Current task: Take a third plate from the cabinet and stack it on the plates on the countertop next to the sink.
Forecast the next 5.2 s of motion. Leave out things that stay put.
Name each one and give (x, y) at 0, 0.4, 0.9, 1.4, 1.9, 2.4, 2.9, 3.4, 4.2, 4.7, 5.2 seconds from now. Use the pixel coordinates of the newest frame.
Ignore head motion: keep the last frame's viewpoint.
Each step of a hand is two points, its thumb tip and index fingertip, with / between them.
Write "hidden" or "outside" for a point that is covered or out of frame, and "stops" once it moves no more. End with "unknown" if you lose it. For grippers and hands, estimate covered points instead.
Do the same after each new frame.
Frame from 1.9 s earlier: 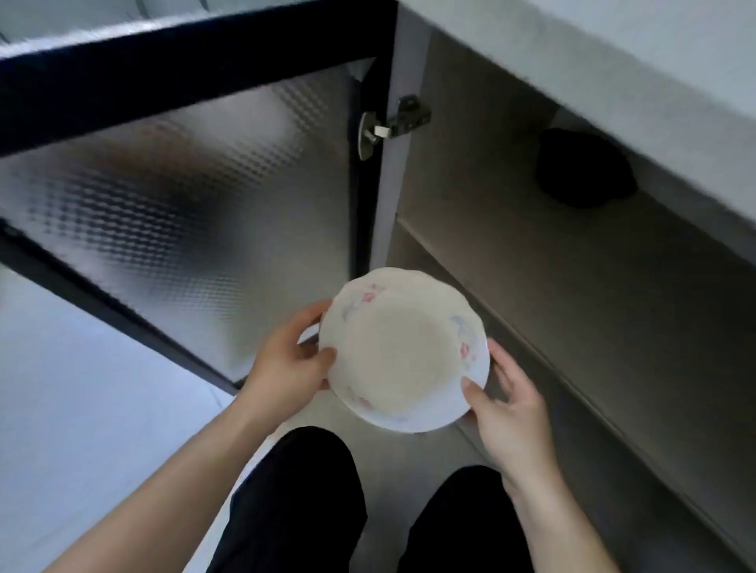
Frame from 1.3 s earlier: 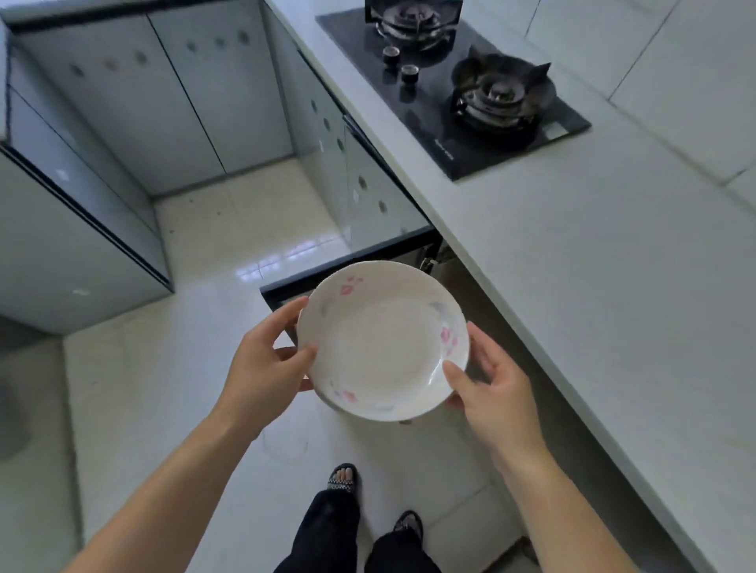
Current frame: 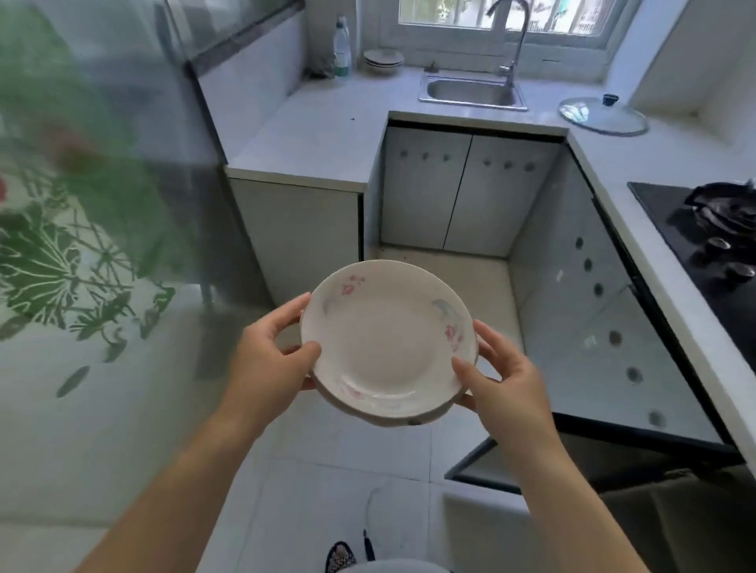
stacked white floral plates: (389, 341) (356, 265) (432, 138) (439, 84) (450, 69) (491, 51) (457, 42) (420, 30) (390, 47) (386, 51) (383, 53)
left hand: (315, 345)/(317, 291) (294, 264)/(296, 219) (391, 123)/(390, 95) (405, 69)/(405, 48) (423, 56)/(426, 39) (468, 41)/(471, 24) (441, 30)/(437, 19) (406, 21)/(406, 8) (376, 43)/(376, 36) (372, 49)/(371, 41) (372, 50)/(362, 48)
right hand: (457, 358)/(472, 316) (411, 272)/(422, 241) (473, 142)/(485, 124) (472, 81)/(482, 69) (477, 71)/(486, 60) (515, 51)/(522, 42) (480, 44)/(481, 35) (440, 30)/(440, 25) (406, 42)/(406, 42) (400, 47)/(401, 47) (398, 49)/(399, 48)

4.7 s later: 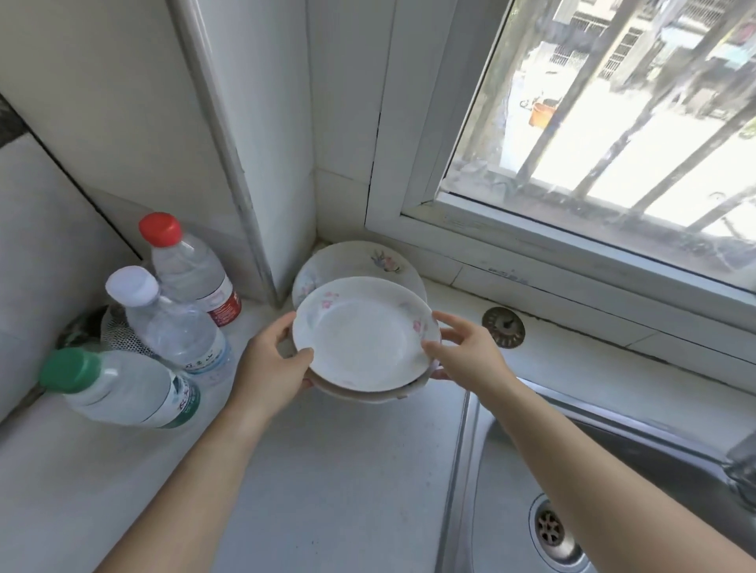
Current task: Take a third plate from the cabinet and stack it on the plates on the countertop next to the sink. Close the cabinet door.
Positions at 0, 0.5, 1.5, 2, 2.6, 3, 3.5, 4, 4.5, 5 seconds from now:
stacked white floral plates: (366, 337) (363, 314) (365, 304) (364, 296) (373, 305) (373, 305) (373, 305) (373, 305) hidden hidden
left hand: (308, 348)/(311, 307) (315, 325)/(288, 292) (352, 366)/(353, 348) (347, 358)/(353, 346) (395, 442)/(398, 406) outside outside unknown
right hand: (425, 337)/(431, 309) (418, 318)/(424, 296) (391, 372)/(388, 354) (390, 360)/(386, 349) (459, 455)/(452, 410) outside outside unknown

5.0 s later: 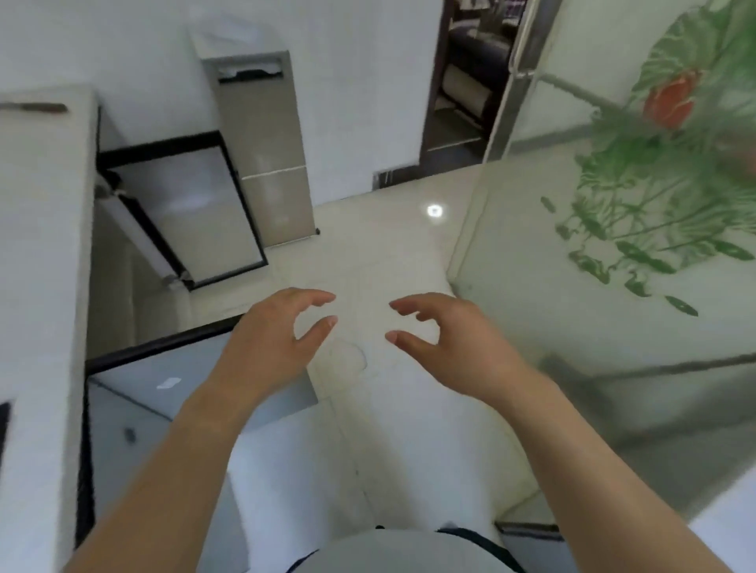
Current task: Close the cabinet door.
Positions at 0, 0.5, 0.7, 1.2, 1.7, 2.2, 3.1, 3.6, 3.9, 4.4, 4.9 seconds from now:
black-framed grey cabinet door: (195, 378) (195, 378) (195, 378) (203, 377) (206, 378) (198, 367) (169, 358) (160, 364) (160, 362) (155, 365) (136, 376)
left hand: (335, 317)/(338, 295) (253, 298)/(246, 290) (250, 300)/(244, 294) (236, 320)/(235, 315) (230, 305)/(231, 307) (211, 274)/(211, 277) (130, 252)/(130, 252) (136, 253)/(105, 253) (143, 246)/(107, 247) (127, 252)/(90, 251) (107, 205)/(84, 201)
right hand: (385, 329)/(387, 296) (291, 282)/(286, 273) (281, 280)/(276, 274) (262, 306)/(257, 302) (252, 302)/(251, 301) (234, 267)/(233, 267) (153, 231)/(147, 233) (144, 224)/(121, 230) (148, 226)/(118, 228) (129, 233)/(95, 230) (127, 180)/(116, 179)

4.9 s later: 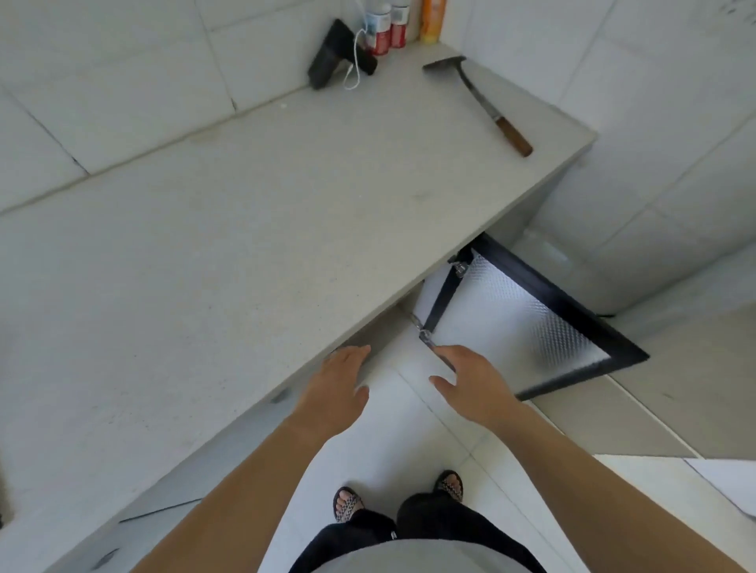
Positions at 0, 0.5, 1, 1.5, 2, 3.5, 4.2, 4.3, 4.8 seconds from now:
black-framed grey cabinet door: (526, 325) (526, 325) (511, 333) (488, 330) (492, 331) (472, 332) (438, 315) (435, 318) (420, 332)
left hand: (368, 381)/(366, 340) (528, 330)/(535, 306) (597, 302)/(598, 288) (584, 302)/(595, 288) (574, 306)/(586, 296) (586, 329)/(566, 305) (484, 348)/(479, 328) (466, 346)/(463, 334) (435, 368)/(425, 366)
right hand: (429, 373)/(433, 342) (591, 353)/(596, 333) (649, 325)/(651, 315) (638, 332)/(641, 335) (637, 337)/(642, 338) (638, 357)/(625, 342) (528, 328)/(515, 316) (512, 322)/(497, 310) (450, 328)/(430, 322)

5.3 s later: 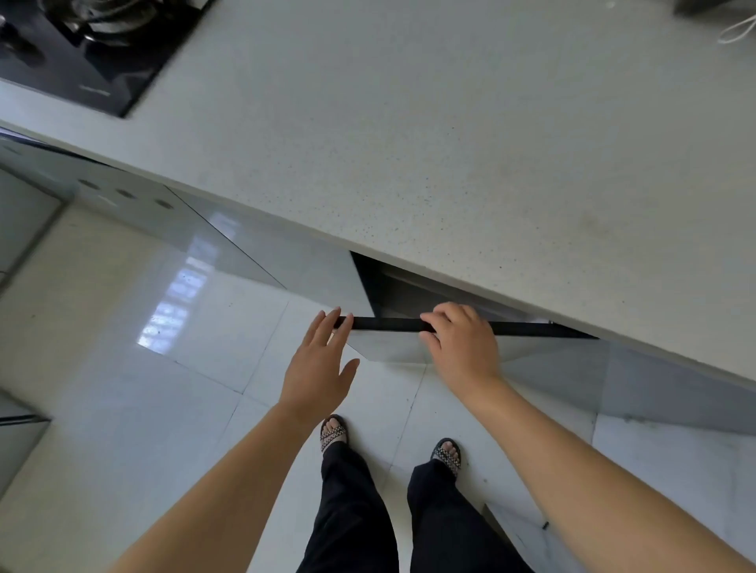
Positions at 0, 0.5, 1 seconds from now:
black-framed grey cabinet door: (463, 337) (458, 317) (445, 308)
left hand: (357, 353)/(348, 307) (348, 324)/(356, 272) (337, 321)/(358, 272)
right hand: (427, 344)/(427, 325) (422, 342)/(442, 303) (415, 329)/(444, 291)

